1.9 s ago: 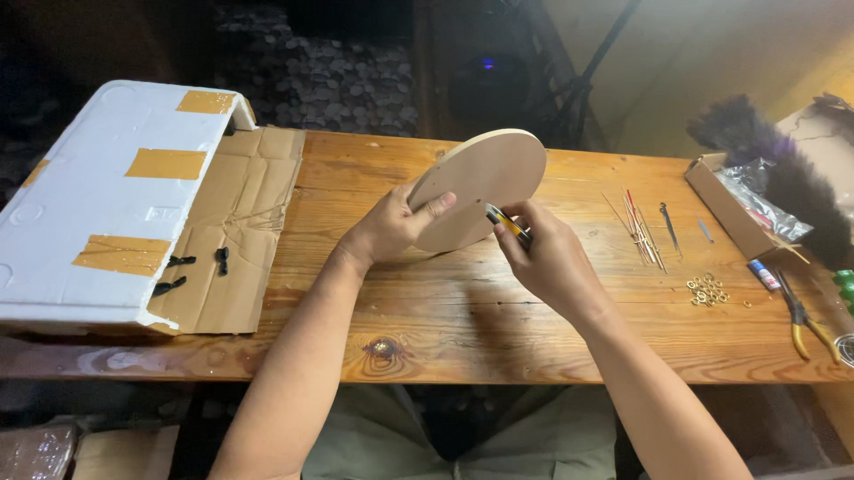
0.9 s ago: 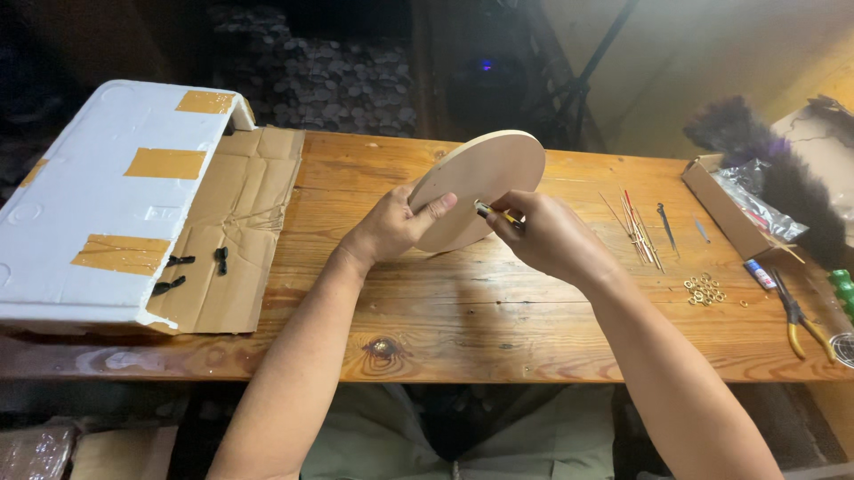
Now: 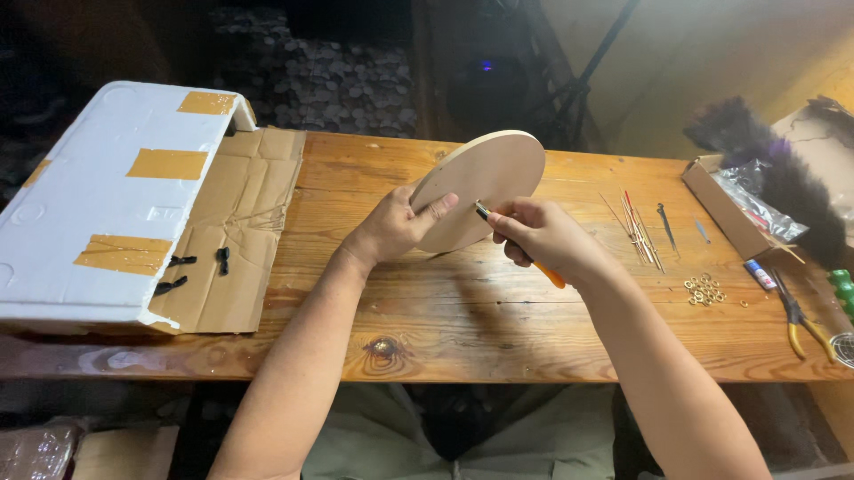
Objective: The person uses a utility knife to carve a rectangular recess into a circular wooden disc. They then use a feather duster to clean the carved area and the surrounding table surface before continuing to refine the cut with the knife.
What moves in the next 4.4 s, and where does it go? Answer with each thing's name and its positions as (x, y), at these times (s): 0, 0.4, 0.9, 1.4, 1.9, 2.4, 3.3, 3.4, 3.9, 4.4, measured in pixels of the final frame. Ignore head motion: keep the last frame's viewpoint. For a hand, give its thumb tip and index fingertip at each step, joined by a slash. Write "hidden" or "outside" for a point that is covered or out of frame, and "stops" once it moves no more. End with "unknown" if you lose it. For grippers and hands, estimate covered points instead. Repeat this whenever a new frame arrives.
black and orange utility knife: (518, 243) (504, 252) (505, 228) (489, 209) (487, 208) (510, 219) (573, 214) stops
left hand: (458, 199)/(462, 200) (459, 198)/(462, 201) (459, 197)/(462, 202) (460, 197)/(467, 199) (463, 199)/(469, 194) (456, 196)/(465, 183) (457, 188)/(409, 135) (466, 194)/(411, 131) (458, 184)/(414, 135) (466, 192)/(426, 162)
right hand: (494, 220)/(489, 225) (492, 215)/(480, 221) (493, 230)/(497, 216) (499, 225)/(503, 222) (499, 228)/(504, 218) (496, 228)/(496, 226) (550, 190)/(554, 197) (549, 192)/(554, 197) (537, 194)/(540, 200) (538, 195)/(541, 198)

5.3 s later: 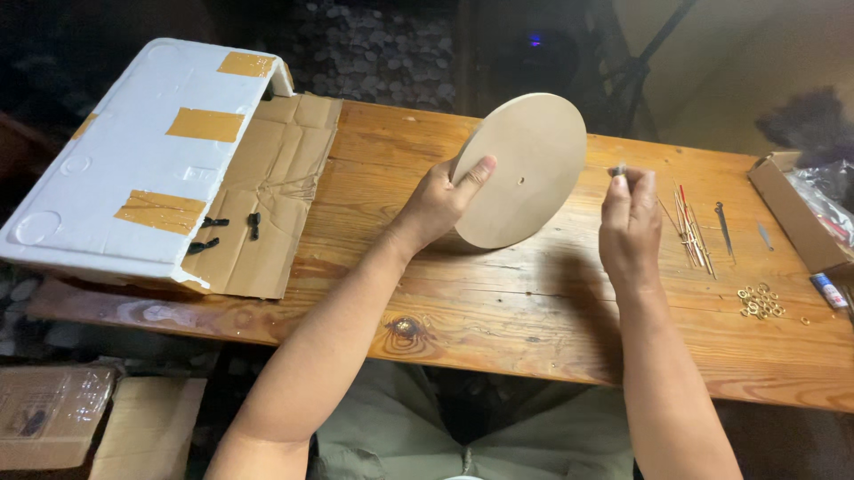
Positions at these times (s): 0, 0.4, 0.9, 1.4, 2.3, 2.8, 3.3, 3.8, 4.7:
black and orange utility knife: (619, 175) (578, 195) (569, 199) (570, 197) (551, 193) (542, 191) (539, 193) (541, 199) (543, 201)
left hand: (499, 159)/(495, 186) (497, 159)/(496, 168) (493, 172)/(493, 154) (498, 174)/(497, 144) (493, 167)/(489, 147) (496, 168)/(490, 154) (494, 168)/(488, 155) (496, 174)/(487, 162) (502, 177)/(490, 174)
right hand: (624, 179)/(612, 176) (565, 189)/(570, 167) (550, 193)/(560, 182) (549, 191)/(562, 180) (535, 190)/(544, 178) (527, 186)/(537, 177) (528, 188)/(537, 180) (528, 191)/(537, 187) (527, 192)/(536, 190)

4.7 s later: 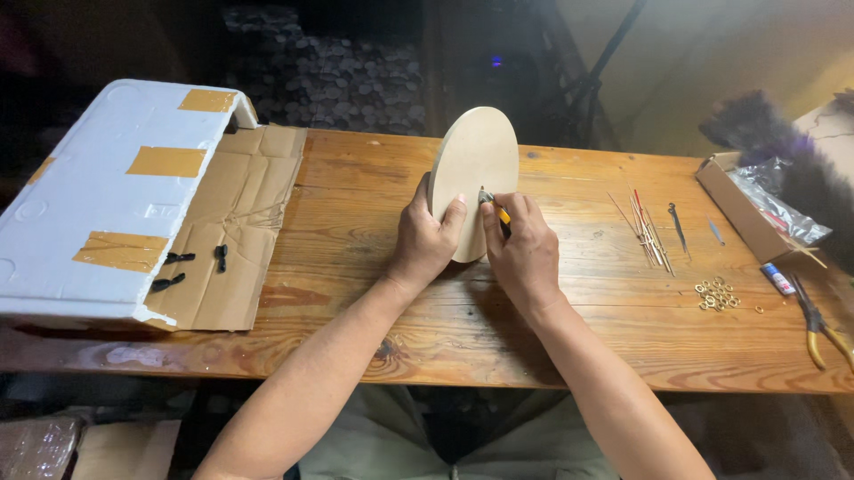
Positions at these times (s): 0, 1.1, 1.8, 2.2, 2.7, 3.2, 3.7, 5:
black and orange utility knife: (502, 215) (508, 219) (570, 210) (574, 208) (567, 212) (506, 273) hidden (509, 215)
left hand: (459, 195)/(448, 193) (469, 199)/(459, 198) (455, 183)/(441, 179) (465, 190)/(413, 153) (451, 174)/(406, 137) (412, 159)/(396, 117) (426, 159)/(430, 138) (456, 186)/(458, 153)
right hand: (486, 207)/(494, 204) (492, 207)/(495, 207) (544, 185)/(544, 200) (553, 182)/(544, 201) (546, 187)/(540, 200) (482, 243)/(474, 240) (526, 218)/(527, 222) (494, 210)/(499, 201)

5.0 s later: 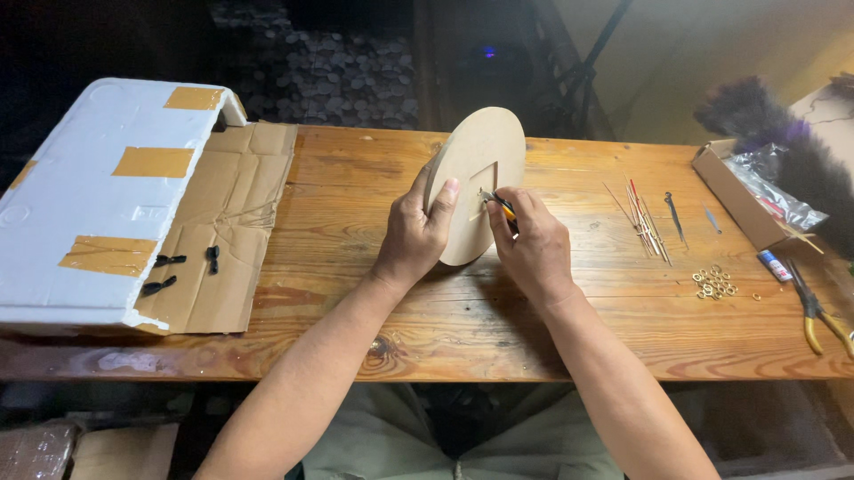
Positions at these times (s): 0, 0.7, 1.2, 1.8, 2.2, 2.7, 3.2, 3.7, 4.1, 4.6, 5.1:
round wooden disc: (476, 185) (478, 184) (480, 184) (468, 174) (458, 189) (458, 174) (465, 176) (467, 177) (465, 178) (470, 175) (474, 173)
black and orange utility knife: (504, 208) (505, 211) (507, 213) (521, 216) (517, 212) (486, 208) (482, 210) (488, 212) (484, 209) (490, 200) (493, 204)
left hand: (450, 179)/(452, 146) (454, 181)/(452, 148) (455, 186)/(452, 154) (442, 172)/(437, 143) (440, 172)/(438, 180) (437, 172)/(426, 160) (442, 182)/(432, 170) (442, 181)/(433, 169) (441, 181)/(432, 168) (446, 183)/(438, 172) (450, 185)/(444, 168)
right hand: (490, 203)/(494, 194) (491, 204)/(498, 198) (490, 204)/(495, 201) (483, 214)/(527, 198) (479, 216)/(520, 190) (486, 214)/(490, 194) (478, 216)/(483, 204) (481, 213)/(487, 204) (478, 213)/(481, 207) (492, 207)/(491, 204) (493, 209)/(488, 206)

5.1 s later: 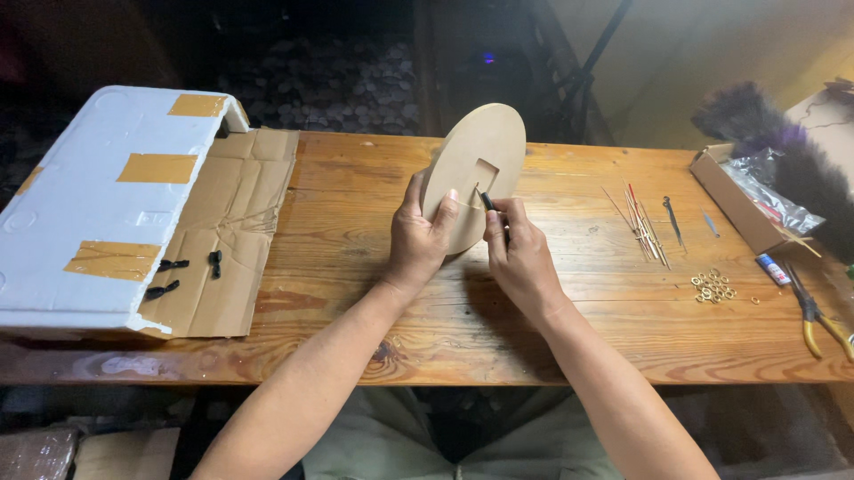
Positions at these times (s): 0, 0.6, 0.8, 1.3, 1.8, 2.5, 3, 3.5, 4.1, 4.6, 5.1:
right hand: (493, 215)/(487, 211) (488, 214)/(491, 205) (495, 213)/(489, 208) (489, 212)/(492, 202) (491, 214)/(493, 203) (498, 207)/(499, 197) (503, 206)/(500, 201) (495, 211)/(496, 204) (497, 209)/(494, 203) (499, 207)/(502, 200) (497, 207)/(503, 196)

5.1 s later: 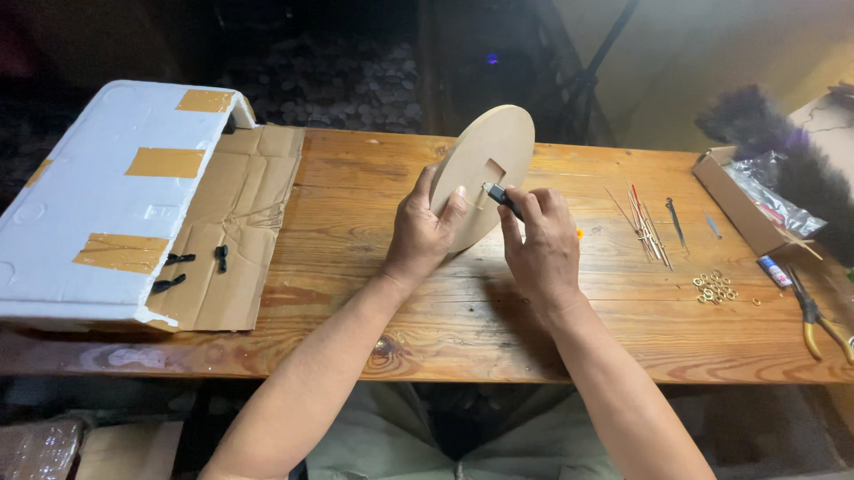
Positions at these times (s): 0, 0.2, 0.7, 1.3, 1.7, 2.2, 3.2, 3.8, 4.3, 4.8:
round wooden disc: (482, 179) (472, 182) (491, 204) (486, 205) (489, 199) (479, 173) (485, 175) (488, 183) stops
black and orange utility knife: (507, 201) (545, 199) (554, 202) (554, 202) (573, 201) (551, 208) (518, 216) (517, 221) (515, 220) (509, 210)
left hand: (461, 189)/(455, 168) (441, 181)/(432, 163) (463, 192)/(453, 166) (458, 190)/(450, 168) (444, 176)/(451, 163) (439, 168)/(445, 165) (470, 183)/(468, 182) (475, 193)/(472, 199) (471, 192)/(467, 200) (471, 191)/(465, 204)
right hand: (504, 205)/(510, 195) (515, 198)/(541, 183) (511, 200)/(565, 167) (519, 198)/(564, 169) (540, 185)/(555, 211) (530, 189)/(537, 216) (506, 211)/(512, 203) (502, 215)/(505, 208) stops

